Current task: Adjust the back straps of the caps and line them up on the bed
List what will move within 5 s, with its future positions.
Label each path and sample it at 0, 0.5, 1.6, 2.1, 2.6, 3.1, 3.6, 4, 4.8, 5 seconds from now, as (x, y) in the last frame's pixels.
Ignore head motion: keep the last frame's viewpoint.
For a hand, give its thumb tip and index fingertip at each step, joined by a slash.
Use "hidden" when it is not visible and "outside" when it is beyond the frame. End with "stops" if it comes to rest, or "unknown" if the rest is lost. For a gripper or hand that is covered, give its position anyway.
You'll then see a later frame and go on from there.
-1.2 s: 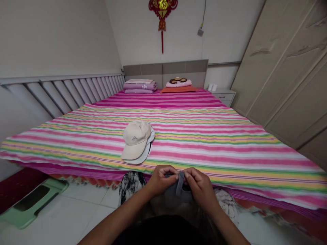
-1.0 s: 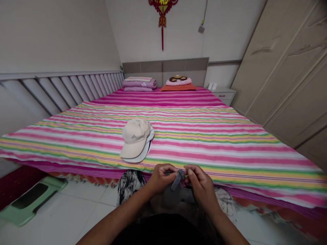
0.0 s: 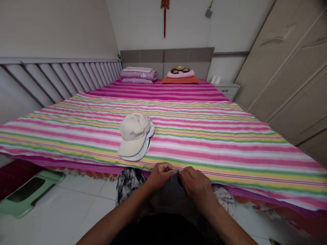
gray baseball cap: (173, 193) (173, 192) (155, 180) (128, 130) (130, 136) (131, 133) stops
left hand: (177, 171)/(176, 173) (176, 171)/(174, 173) (141, 157)/(143, 156) (114, 99)/(116, 101) (115, 124)/(124, 126) (122, 120)/(123, 121) (116, 128)/(124, 131) (116, 134)/(124, 136) (150, 137)/(155, 152) (155, 133)/(161, 151)
right hand: (183, 174)/(179, 177) (181, 173)/(177, 170) (170, 154)/(174, 161) (152, 107)/(150, 108) (145, 135)/(145, 141) (142, 135)/(145, 139) (150, 140)/(151, 141) (153, 153)/(150, 153) (210, 144)/(199, 154) (213, 139)/(201, 148)

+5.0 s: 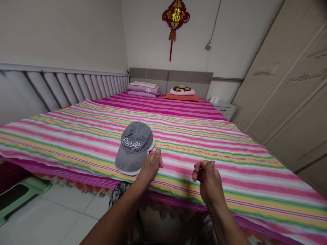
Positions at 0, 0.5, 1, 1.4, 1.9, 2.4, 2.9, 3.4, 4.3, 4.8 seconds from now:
gray baseball cap: (134, 146) (134, 146) (135, 145) (134, 145) (158, 166) (180, 189) (181, 206) (180, 218) (170, 229) (166, 231)
left hand: (157, 149)/(161, 168) (156, 163)/(155, 171) (124, 170)/(124, 173) (126, 164)/(121, 167) (154, 195)/(153, 181) (151, 199)/(157, 194) (153, 195)/(161, 189) (150, 200)/(160, 186) (158, 191)/(162, 189) (166, 186)/(166, 187)
right hand: (212, 160)/(200, 168) (178, 179)/(180, 182) (168, 199)/(167, 200) (166, 207)/(167, 211) (185, 185)/(175, 186) (203, 188)/(199, 185) unknown

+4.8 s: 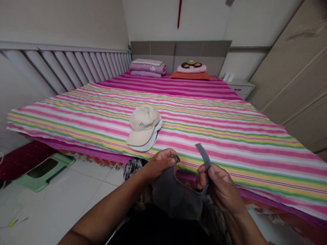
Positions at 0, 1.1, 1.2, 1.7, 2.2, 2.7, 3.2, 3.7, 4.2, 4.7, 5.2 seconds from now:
gray baseball cap: (178, 194) (178, 198) (178, 199) (177, 201) (177, 199) (177, 200) (175, 199) (176, 195) (177, 192) stops
left hand: (177, 159)/(177, 160) (180, 167)/(178, 164) (179, 167)/(178, 164) (179, 166)/(178, 164) (179, 167)/(178, 165) (179, 168)/(178, 165) (179, 167)/(177, 165) (181, 169)/(178, 170) (180, 171)/(179, 170) stops
right hand: (208, 167)/(199, 168) (190, 164)/(191, 171) (189, 164)/(191, 171) (186, 168)/(187, 174) (184, 169)/(184, 174) (182, 168)/(184, 172) (179, 171)/(179, 166) (186, 166)/(185, 168) (185, 164)/(181, 161) (188, 163)/(184, 168) (184, 165)/(183, 166)

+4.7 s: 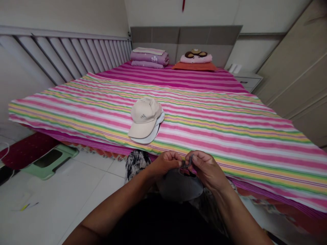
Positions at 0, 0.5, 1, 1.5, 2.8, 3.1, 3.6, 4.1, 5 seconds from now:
gray baseball cap: (180, 183) (180, 183) (180, 183) (180, 183) (182, 189) (182, 189) (177, 184) (185, 186) (188, 191)
left hand: (184, 164)/(181, 162) (185, 165)/(182, 164) (184, 163)/(180, 163) (183, 164)/(180, 164) (186, 169)/(186, 169) (184, 168)/(184, 167) (184, 162)/(182, 162) (178, 160)/(182, 160) (182, 168)/(189, 164)
right hand: (191, 156)/(188, 160) (187, 157)/(186, 158) (186, 158)/(189, 158) (184, 163)/(186, 163) (188, 169)/(190, 164) (189, 168)/(190, 162) (183, 166)/(182, 168) (187, 166)/(188, 171) (190, 167)/(192, 171)

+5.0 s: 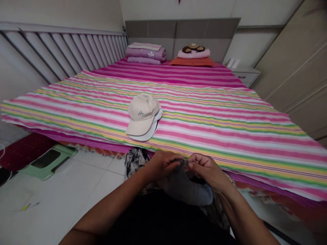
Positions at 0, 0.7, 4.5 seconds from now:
gray baseball cap: (186, 186) (188, 186) (232, 126)
left hand: (180, 163)/(187, 160) (180, 167)/(174, 166) (219, 118)/(221, 120)

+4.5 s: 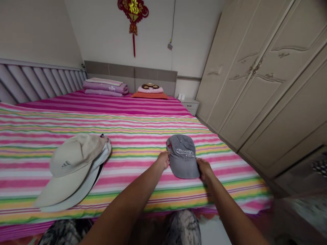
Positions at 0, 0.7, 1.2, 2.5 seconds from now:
beige baseball cap: (73, 167) (73, 167) (73, 167) (65, 158)
left hand: (170, 148)/(173, 150) (170, 168)/(167, 158) (105, 202)/(106, 197) (44, 191)/(39, 185)

